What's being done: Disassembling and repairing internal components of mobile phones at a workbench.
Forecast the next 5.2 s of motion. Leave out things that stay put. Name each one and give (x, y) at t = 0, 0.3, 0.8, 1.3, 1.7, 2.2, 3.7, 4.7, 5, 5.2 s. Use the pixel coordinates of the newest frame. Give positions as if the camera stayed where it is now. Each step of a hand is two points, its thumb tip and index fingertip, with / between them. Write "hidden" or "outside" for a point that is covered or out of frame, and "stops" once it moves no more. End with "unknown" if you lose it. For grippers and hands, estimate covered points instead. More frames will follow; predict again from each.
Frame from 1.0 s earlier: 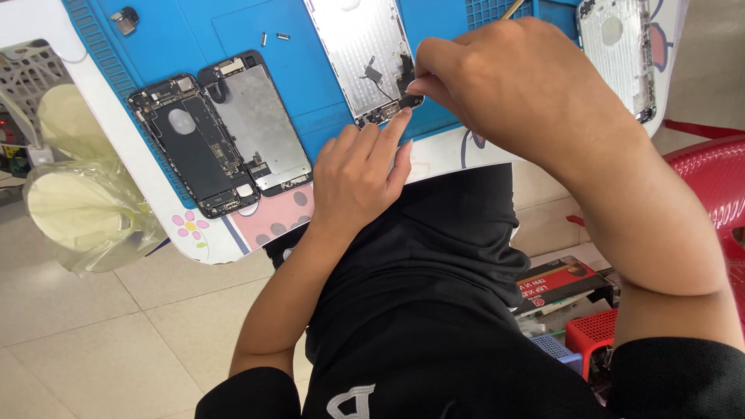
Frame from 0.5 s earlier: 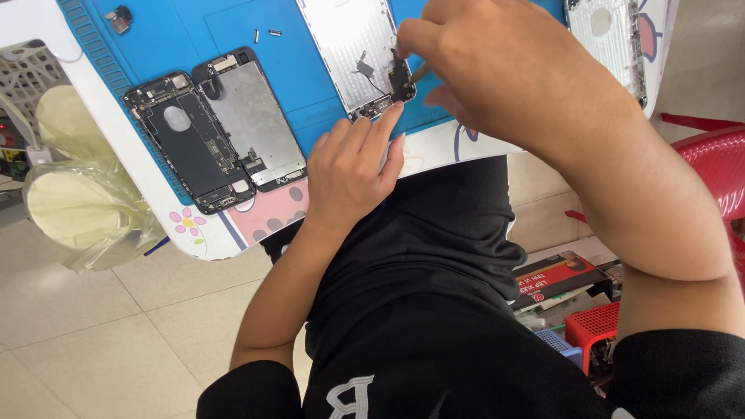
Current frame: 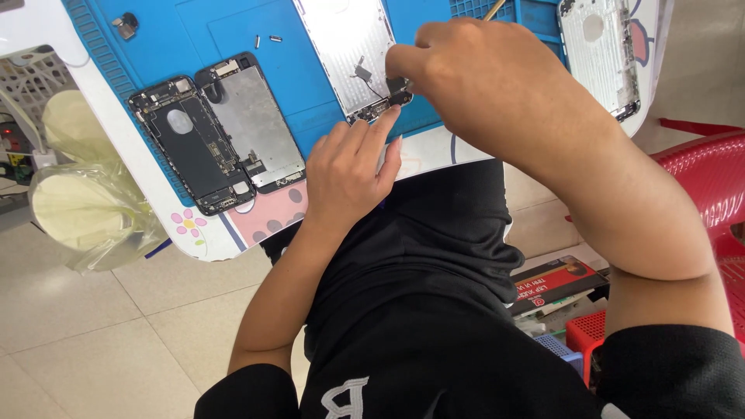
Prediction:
gold precision screwdriver with round cap: (453, 63) (475, 55) (511, 43) (501, 44) (524, 40) (541, 45) (406, 98) (413, 96) (412, 94) (403, 94)
left hand: (394, 138)/(392, 105) (396, 137)/(394, 105) (400, 131)/(401, 102) (470, 72)/(444, 4) (464, 69)/(446, 15) (427, 117)/(412, 69) (390, 162)/(394, 144) (499, 381)/(499, 375) outside/(572, 406) outside/(581, 411)
right hand: (412, 80)/(416, 66) (422, 86)/(424, 69) (507, 51)/(511, 48) (505, 33)/(507, 35) (525, 26)/(534, 22) (537, 47)/(543, 33) (379, 107)/(385, 97) (388, 103)/(391, 94) (385, 100)/(391, 93) (379, 100)/(385, 93)

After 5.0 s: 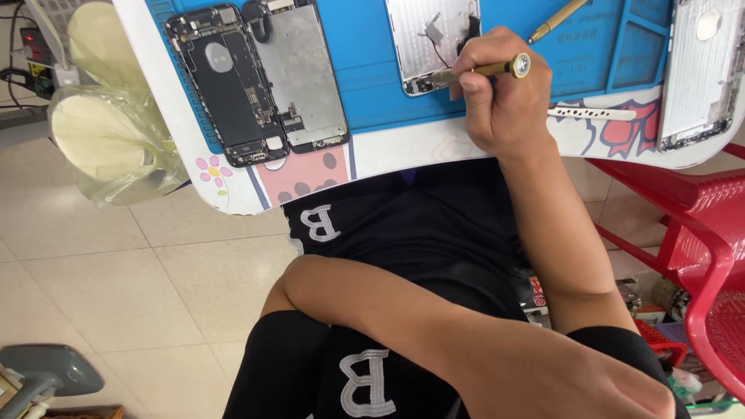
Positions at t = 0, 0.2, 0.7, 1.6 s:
gold precision screwdriver with round cap: (487, 71) (476, 69) (477, 66) (508, 68)
right hand: (456, 72)/(460, 66) (449, 71)/(454, 64) (452, 67)/(454, 63) (479, 62)/(478, 60)

